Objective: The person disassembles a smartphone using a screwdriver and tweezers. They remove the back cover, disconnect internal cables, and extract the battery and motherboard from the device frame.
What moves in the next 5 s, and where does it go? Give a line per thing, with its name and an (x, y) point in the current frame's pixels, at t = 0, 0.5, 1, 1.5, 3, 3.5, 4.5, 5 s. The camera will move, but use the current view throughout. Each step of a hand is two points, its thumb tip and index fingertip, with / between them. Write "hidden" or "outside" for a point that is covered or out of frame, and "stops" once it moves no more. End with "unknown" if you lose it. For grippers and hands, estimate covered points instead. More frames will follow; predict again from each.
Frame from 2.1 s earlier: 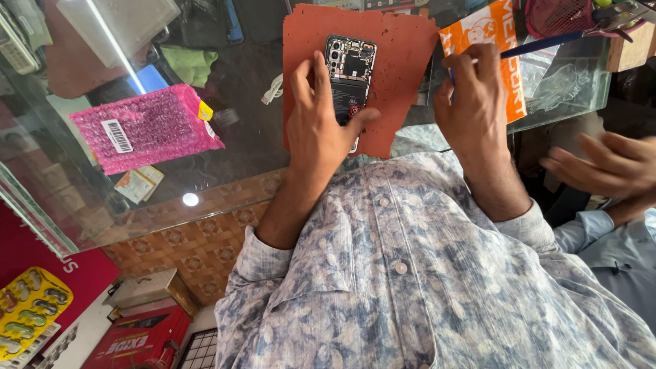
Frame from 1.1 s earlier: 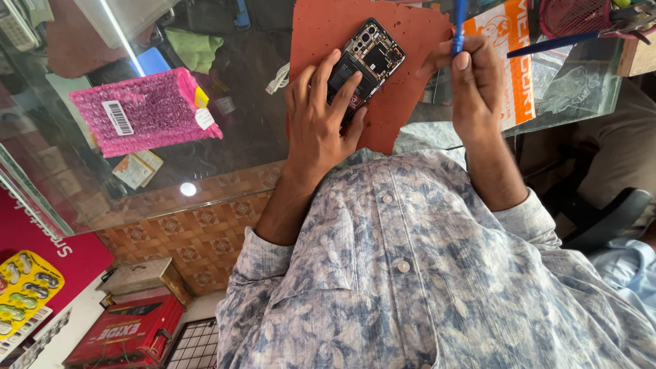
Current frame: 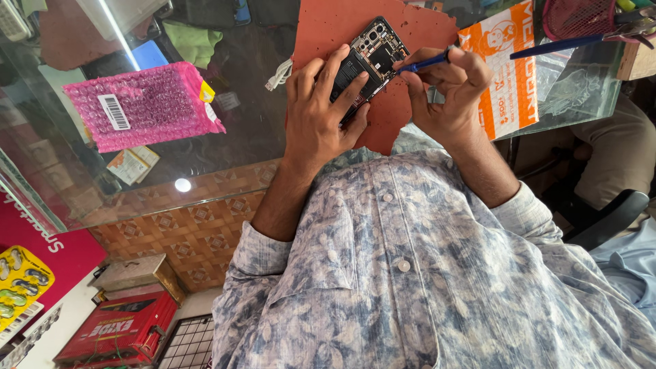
blue precision screwdriver: (425, 63) (408, 75) (395, 74) (395, 73) (426, 59) (479, 52) stops
left hand: (366, 104)/(366, 73) (364, 104)/(365, 74) (364, 102)/(365, 72) (364, 102)/(363, 71) (383, 86)/(379, 80) (396, 70)/(397, 64) (387, 68)/(381, 72) (387, 70)/(382, 72)
right hand: (408, 72)/(451, 53) (390, 81)/(423, 65) (398, 90)/(411, 77) (392, 70)/(423, 48) (414, 69)/(451, 44) (456, 59)/(516, 35) stops

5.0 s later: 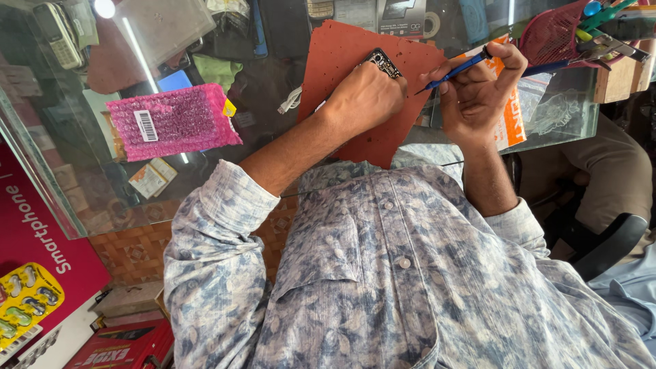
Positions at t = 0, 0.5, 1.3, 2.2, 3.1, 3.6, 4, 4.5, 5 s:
opened smartphone with exposed board: (361, 90) (358, 96) (360, 88) (368, 100) (376, 102) (379, 101) (379, 102) (382, 96) (379, 102)
blue precision screwdriver: (456, 70) (455, 68) (464, 57) (475, 33) (473, 46) stops
left hand: (382, 91)/(378, 93) (344, 51)/(340, 45) (382, 121)/(341, 66) (378, 118)/(357, 82) (381, 118)/(362, 87) (381, 120)/(364, 90) (384, 123)/(370, 93) stops
right hand: (442, 79)/(488, 54) (442, 77)/(488, 51) (444, 66)/(502, 38) (478, 59)/(471, 48) (393, 97)/(422, 76) (382, 101)/(409, 67) (386, 104)/(405, 62) (391, 95)/(439, 73) (392, 99)/(406, 58)

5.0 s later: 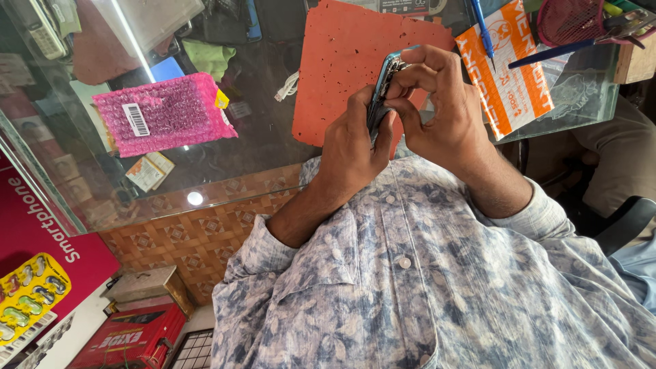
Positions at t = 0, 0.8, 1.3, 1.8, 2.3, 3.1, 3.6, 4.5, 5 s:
opened smartphone with exposed board: (383, 96) (386, 96) (386, 95) (383, 97) (387, 92) (389, 90) (391, 87) (372, 100) (367, 102)
left hand: (392, 116)/(376, 88) (393, 116)/(371, 84) (396, 118)/(374, 90) (390, 114)/(370, 85) (394, 114)/(375, 89) (396, 110)/(375, 79) (399, 107)/(379, 77) (375, 85)/(373, 79) (374, 89)/(367, 75)
right hand: (397, 94)/(413, 51) (400, 92)/(439, 68) (398, 97)/(425, 54) (401, 88)/(441, 56) (405, 95)/(425, 61) (418, 83)/(456, 43) (417, 83)/(441, 47) (502, 32)/(515, 9) (447, 81)/(447, 77)

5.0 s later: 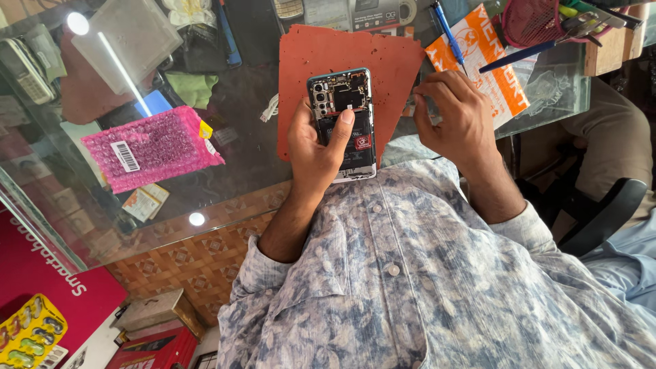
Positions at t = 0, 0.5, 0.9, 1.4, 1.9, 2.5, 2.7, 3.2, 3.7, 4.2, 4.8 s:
opened smartphone with exposed board: (343, 125) (339, 118) (346, 118) (407, 125) (420, 136) (426, 135) (429, 131) (352, 123) (330, 127) (321, 134) (348, 159)
silver metal tweezers: hidden hidden hidden hidden hidden hidden hidden (617, 24) outside (492, 68) (465, 109)
orange and white plastic packet: (478, 70) (478, 70) (478, 70) (478, 70) (465, 84) (470, 80) (478, 80) (471, 72) stops
left hand: (349, 113)/(341, 100) (340, 105)/(334, 94) (346, 105)/(343, 97) (411, 136)/(415, 102) (421, 144)/(445, 92) (426, 145)/(459, 89) (430, 140)/(461, 86) (359, 110)/(356, 95) (331, 113)/(328, 98) (322, 121)/(318, 97) (356, 158)/(346, 127)
right hand: (420, 97)/(419, 93) (406, 121)/(409, 119) (468, 109)/(515, 86) (533, 115)/(516, 78) (531, 106)/(521, 71) (511, 103)/(516, 75) (534, 99)/(528, 79) (619, 40)/(627, 36) outside (540, 49)/(531, 51) (434, 103)/(445, 95)

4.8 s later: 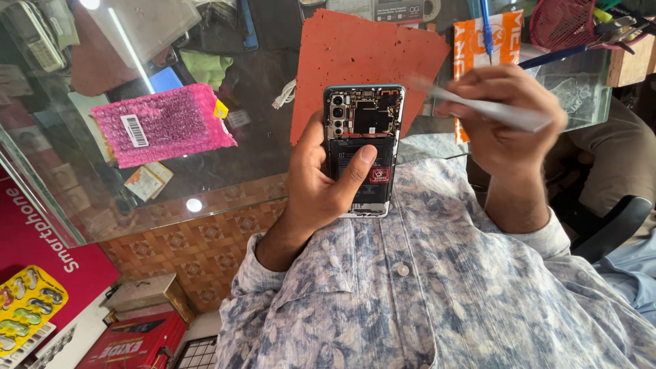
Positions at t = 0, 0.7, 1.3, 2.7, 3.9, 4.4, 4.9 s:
opened smartphone with exposed board: (362, 150) (371, 153) (370, 151) (403, 185) (394, 156) (383, 146) (388, 143)
silver metal tweezers: (484, 107) (503, 171) (543, 170) (552, 122) (536, 127) (530, 125) (474, 165)
left hand: (371, 148)/(362, 116) (380, 159)/(367, 120) (381, 163)/(365, 131) (406, 199)/(404, 163) (390, 161)/(385, 124) (371, 133)/(383, 129) (380, 140)/(379, 127)
right hand: (452, 99)/(465, 91) (462, 150)/(496, 151) (492, 161)/(507, 149) (529, 135)/(547, 105) (538, 123)/(531, 109) (535, 132)/(512, 115) (439, 149)/(456, 143)

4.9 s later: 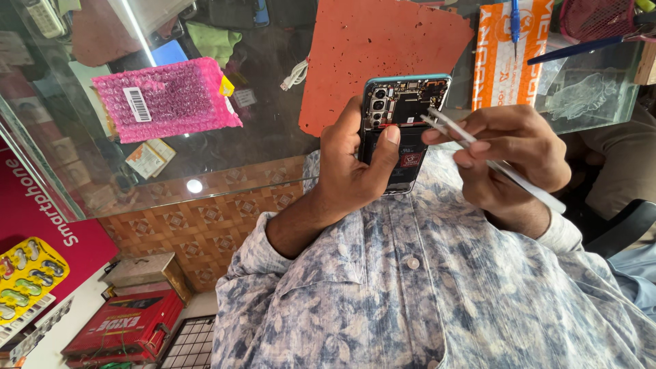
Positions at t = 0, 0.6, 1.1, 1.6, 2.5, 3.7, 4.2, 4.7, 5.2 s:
opened smartphone with exposed board: (402, 133) (404, 131) (405, 136) (405, 134) (403, 139) (411, 155) (416, 155) (417, 147) (401, 131)
silver metal tweezers: (494, 161) (463, 165) (469, 163) (503, 147) (501, 145) (481, 153) (498, 145) (507, 160) (542, 130)
left hand: (394, 130)/(394, 115) (396, 131)/(396, 107) (396, 129)/(400, 112) (398, 129)/(399, 117) (397, 132)/(396, 117) (409, 156)/(405, 102) (415, 162)/(407, 102) (414, 155)/(411, 103) (394, 143)/(389, 91)
right hand: (457, 142)/(476, 137) (417, 139)/(435, 145) (427, 142)/(444, 146) (471, 130)/(498, 123) (471, 133)/(492, 123) (436, 152)/(454, 140) (470, 156)/(485, 139) (478, 140)/(498, 140) (513, 121)/(537, 109)

